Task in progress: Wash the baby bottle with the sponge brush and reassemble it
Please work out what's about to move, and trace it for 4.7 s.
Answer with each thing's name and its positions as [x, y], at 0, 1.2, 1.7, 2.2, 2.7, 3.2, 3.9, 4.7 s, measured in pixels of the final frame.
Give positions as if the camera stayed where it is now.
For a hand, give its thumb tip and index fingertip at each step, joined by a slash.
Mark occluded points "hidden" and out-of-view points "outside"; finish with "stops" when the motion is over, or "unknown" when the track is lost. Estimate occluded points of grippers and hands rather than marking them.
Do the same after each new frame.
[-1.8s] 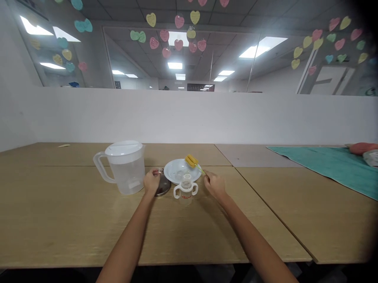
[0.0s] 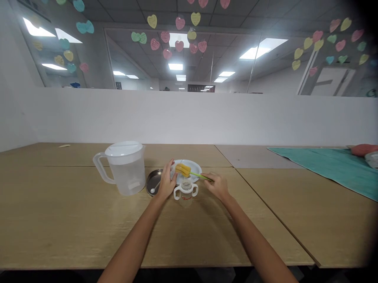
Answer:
yellow sponge brush with green handle: [193, 174] [188, 168] [194, 162] [194, 162] [194, 162] [199, 159] [197, 161] [189, 173]
clear dome bottle cap: [174, 170] [169, 168] [156, 168] [158, 171] stops
left hand: [176, 172]/[174, 160] [171, 168]/[167, 159] [156, 174]/[159, 164] [156, 179]/[161, 170] [158, 178]/[162, 171] [181, 170]/[183, 168] [179, 168]/[178, 162] [167, 167]/[169, 166]
right hand: [207, 180]/[201, 175] [203, 178]/[197, 171] [206, 174]/[202, 167] [206, 174]/[202, 168] [206, 173]/[203, 168] [210, 172]/[208, 167] [208, 173]/[205, 169] [204, 178]/[202, 179]

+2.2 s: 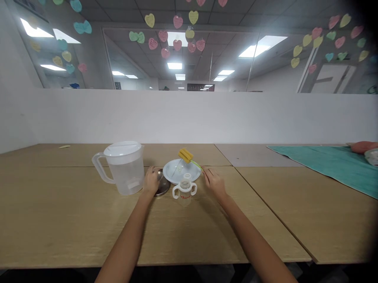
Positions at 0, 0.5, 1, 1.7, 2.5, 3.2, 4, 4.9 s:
yellow sponge brush with green handle: [193, 161] [193, 161] [198, 158] [196, 160] [188, 172] [191, 166] [193, 165] [198, 167]
clear silicone nipple: hidden hidden hidden [174, 166] [168, 168] [171, 168] [157, 169] [162, 171]
left hand: [155, 179]/[160, 169] [157, 178]/[161, 170] [180, 170]/[182, 168] [178, 167]/[177, 161] [166, 166]/[168, 165] [171, 167]/[172, 164] [161, 171]/[153, 161] [164, 174]/[164, 168]
right hand: [204, 173]/[201, 167] [205, 172]/[201, 167] [208, 171]/[206, 166] [207, 171]/[204, 168] [202, 177]/[201, 178] [203, 175]/[200, 173] [206, 174]/[203, 173] [205, 172]/[205, 172]

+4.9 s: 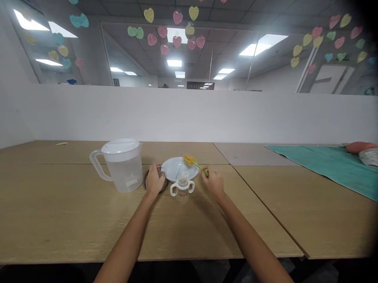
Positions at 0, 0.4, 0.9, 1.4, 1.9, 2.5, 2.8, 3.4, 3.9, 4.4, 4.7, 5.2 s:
yellow sponge brush with green handle: [196, 165] [194, 172] [191, 173] [190, 173] [185, 164] [183, 167] [187, 162] [197, 157] [197, 159] stops
white screw collar ring: hidden [172, 175] [172, 177] [171, 176] [165, 162] [169, 162] [165, 163] [160, 172] [162, 178] [162, 179] [161, 180] [161, 184]
left hand: [162, 173]/[162, 166] [172, 175]/[175, 172] [174, 176]/[174, 175] [175, 176]/[174, 173] [164, 165]/[163, 165] [167, 165]/[162, 161] [167, 166]/[158, 158] [160, 174]/[158, 164] [163, 179]/[161, 173] [164, 181]/[161, 175] [159, 177]/[159, 171] [156, 178]/[159, 171]
right hand: [203, 171]/[203, 171] [199, 170]/[197, 173] [204, 166]/[201, 171] [205, 165]/[202, 170] [202, 167]/[198, 167] [197, 172]/[195, 174] [203, 168]/[201, 171] [208, 165]/[206, 167] stops

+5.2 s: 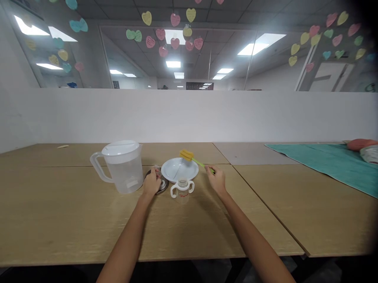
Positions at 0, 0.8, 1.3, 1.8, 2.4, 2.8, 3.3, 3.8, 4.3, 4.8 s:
yellow sponge brush with green handle: [195, 160] [195, 162] [195, 162] [195, 162] [195, 161] [193, 160] [187, 171] [183, 176] [185, 176] [190, 171]
clear baby bottle with white handles: [182, 188] [186, 188] [186, 188] [186, 188] [187, 186] [167, 172] [157, 173] [163, 176] [164, 176] [159, 171]
left hand: [156, 179]/[159, 172] [193, 189]/[190, 174] [192, 190]/[187, 171] [192, 190]/[186, 170] [193, 193]/[184, 170] [175, 173]/[167, 165] [170, 175]/[166, 164] [176, 179]/[177, 168] [177, 180]/[178, 168] [169, 173]/[172, 163]
right hand: [208, 167]/[205, 168] [207, 167]/[205, 169] [207, 167]/[205, 169] [207, 167]/[205, 168] [208, 167]/[205, 168] [207, 166]/[205, 169] [202, 171]/[200, 172] [195, 177]/[193, 177] [196, 177]/[194, 177] [208, 170]/[207, 173]

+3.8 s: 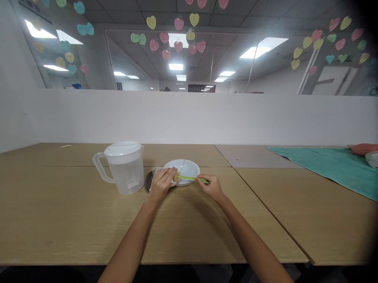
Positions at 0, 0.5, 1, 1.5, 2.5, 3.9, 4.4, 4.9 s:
yellow sponge brush with green handle: [184, 178] [186, 178] [192, 173] [209, 161] [204, 177] [202, 170] stops
clear baby bottle with white handles: [165, 177] [165, 177] [160, 172] [156, 172] [189, 190] stops
weighted straw with round disc: [153, 187] [153, 187] [153, 187] [153, 187] [153, 187] [156, 175] [160, 166] [174, 171]
thin wire straw brush: [182, 166] [182, 166] [182, 166] [182, 166] [182, 166] [181, 167] [183, 164] [171, 142]
left hand: [177, 181]/[179, 169] [178, 181]/[180, 170] [170, 174]/[174, 165] [167, 173]/[168, 163] [195, 193]/[191, 180] [159, 172]/[158, 181] [163, 170]/[164, 166] [177, 176]/[178, 171]
right hand: [197, 179]/[194, 179] [198, 179]/[195, 179] [209, 172]/[208, 175] [219, 167]/[219, 169] [209, 182]/[211, 185] [179, 175]/[179, 178] [185, 168]/[181, 168] [177, 156]/[177, 150]

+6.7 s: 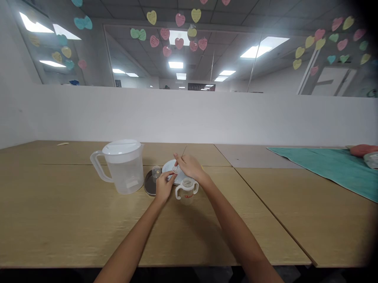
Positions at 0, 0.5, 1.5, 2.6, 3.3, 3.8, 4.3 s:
weighted straw with round disc: [174, 173] [174, 174] [171, 173] [174, 178] [175, 177] [171, 177] [159, 175]
thin wire straw brush: [181, 157] hidden hidden [184, 149] [189, 168] [180, 170] hidden
left hand: [176, 174]/[176, 172] [176, 175]/[178, 174] [174, 172]/[175, 170] [177, 177]/[179, 178] [178, 176]/[180, 177] [174, 176]/[174, 174] [160, 178]/[163, 177]

